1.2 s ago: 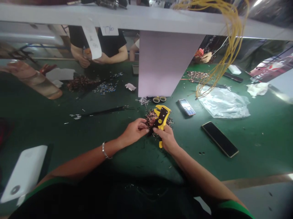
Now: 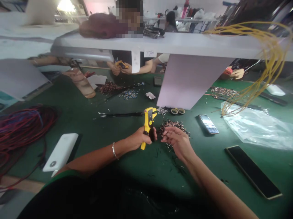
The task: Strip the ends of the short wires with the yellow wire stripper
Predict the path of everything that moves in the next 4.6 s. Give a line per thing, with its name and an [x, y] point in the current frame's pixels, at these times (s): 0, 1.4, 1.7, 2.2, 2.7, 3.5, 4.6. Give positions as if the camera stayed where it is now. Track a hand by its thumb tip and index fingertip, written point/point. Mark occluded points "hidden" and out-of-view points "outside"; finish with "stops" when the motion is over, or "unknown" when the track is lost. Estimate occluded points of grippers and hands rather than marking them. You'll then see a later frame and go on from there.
yellow and black wire stripper: [148, 123] [155, 145] [153, 144] [154, 143] [148, 130] [138, 117] [149, 131]
left hand: [151, 142]/[155, 132] [151, 162]/[162, 156] [147, 161]/[160, 154] [148, 161]/[158, 153] [147, 149]/[155, 141] [133, 114]/[147, 124] [143, 146]/[156, 141]
right hand: [167, 132]/[167, 128] [168, 115]/[158, 118] [167, 114]/[159, 115] [163, 118]/[159, 119] [166, 128]/[167, 124] [163, 135]/[164, 131] [171, 132]/[170, 125]

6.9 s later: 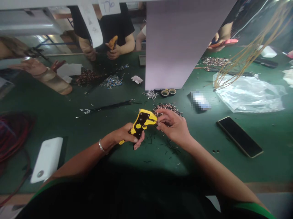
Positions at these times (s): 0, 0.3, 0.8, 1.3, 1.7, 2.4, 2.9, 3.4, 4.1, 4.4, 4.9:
short black wire piece: [157, 122] [157, 121] [157, 118] [157, 118] [159, 116] [156, 119] [152, 123] [151, 124] [152, 123] [148, 126] [147, 128]
left hand: [138, 143]/[143, 139] [140, 142]/[143, 139] [140, 141]/[143, 137] [142, 141]/[142, 138] [140, 139]/[142, 135] [136, 141]/[145, 133] [134, 141]/[145, 132] [138, 144]/[146, 134] [139, 143]/[146, 133] [142, 145]/[146, 138] [141, 144]/[143, 142]
right hand: [159, 124]/[156, 113] [158, 123]/[156, 114] [158, 119]/[158, 120] [158, 118]/[160, 121] [159, 117]/[161, 119] [157, 119]/[159, 122] [153, 125]/[157, 130] [152, 125]/[152, 130] [155, 124]/[156, 129] [151, 127]/[151, 131] [149, 129]/[149, 133]

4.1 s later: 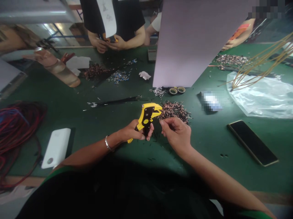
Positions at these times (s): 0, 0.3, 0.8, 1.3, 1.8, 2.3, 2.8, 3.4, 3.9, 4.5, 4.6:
yellow and black wire stripper: [146, 120] [147, 124] [147, 126] [147, 125] [148, 124] [148, 123] [142, 117] [147, 123] [149, 130] [144, 135] [144, 135]
short black wire piece: [160, 120] [155, 123] [154, 126] [153, 127] [154, 126] [154, 126] [155, 121] hidden hidden hidden hidden
left hand: [145, 140]/[153, 130] [148, 142]/[152, 136] [147, 141]/[149, 139] [148, 139]/[148, 138] [150, 138]/[149, 137] [151, 136]/[148, 134] [149, 132]/[149, 127] [148, 135]/[155, 131] [148, 145]/[154, 138] [149, 145]/[151, 141] [148, 145]/[150, 141]
right hand: [162, 122]/[163, 127] [159, 124]/[158, 129] [157, 126]/[156, 131] [156, 130]/[152, 130] [157, 129]/[155, 132] [157, 128]/[156, 132] [159, 124]/[158, 127] [168, 100]/[168, 100] [143, 91]/[141, 92] [112, 105]/[113, 106] [112, 106]/[113, 107]

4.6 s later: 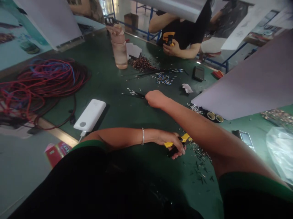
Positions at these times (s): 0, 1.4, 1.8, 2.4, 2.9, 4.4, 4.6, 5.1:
yellow and black wire stripper: [179, 143] [184, 137] [191, 132] [193, 131] [191, 132] [189, 136] [188, 135] [186, 130]
long black wire with silver tip: hidden [252, 118] outside outside [282, 216] outside outside [266, 212]
left hand: [184, 156]/[183, 151] [180, 151]/[184, 147] [179, 147]/[192, 145] [181, 147]/[196, 145] [181, 149]/[195, 144] [184, 152]/[187, 148] [189, 152]/[187, 147] [189, 146]/[183, 140]
right hand: [150, 100]/[149, 100] [207, 108]/[211, 109] [248, 151]/[251, 154] [251, 160]/[255, 162] [231, 168]/[245, 166] [214, 165]/[217, 161] [216, 165]/[219, 161] [221, 162]/[223, 161]

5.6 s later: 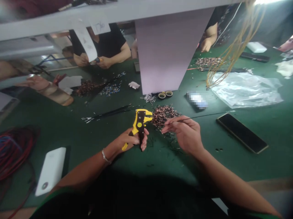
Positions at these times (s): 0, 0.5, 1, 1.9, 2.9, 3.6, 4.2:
yellow and black wire stripper: [139, 125] [140, 128] [141, 128] [140, 129] [139, 129] [141, 132] [141, 131]
long black wire with silver tip: [195, 118] [190, 116] [188, 118] [186, 118] [186, 118] hidden hidden
left hand: [140, 143]/[149, 135] [135, 146]/[150, 140] [135, 147]/[149, 141] [136, 150]/[147, 143] [143, 148]/[145, 144] [144, 152]/[145, 148] [144, 150]/[144, 146]
right hand: [174, 124]/[174, 126] [174, 121]/[173, 122] [171, 121]/[172, 122] [170, 122]/[171, 123] [170, 122]/[171, 122] [171, 121]/[172, 122] [164, 124]/[160, 128]

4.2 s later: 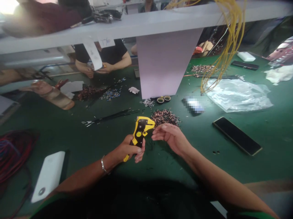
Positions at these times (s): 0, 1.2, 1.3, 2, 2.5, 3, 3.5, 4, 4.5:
yellow and black wire stripper: [139, 134] [146, 135] [147, 135] [145, 137] [141, 132] [140, 133] [142, 132] [135, 124] [136, 124]
left hand: [143, 152]/[143, 148] [149, 160]/[151, 144] [150, 161]/[150, 144] [147, 154]/[148, 150] [146, 151]/[144, 146] [145, 153]/[144, 147] [142, 152]/[144, 144] [139, 143]/[141, 134] [143, 140]/[141, 132]
right hand: [161, 127]/[158, 130] [139, 140]/[139, 138] [139, 140]/[139, 138] [137, 141]/[138, 140] [166, 133]/[162, 126] [166, 126]/[161, 125] [168, 125]/[165, 126] [169, 128]/[165, 128] [160, 140]/[153, 141]

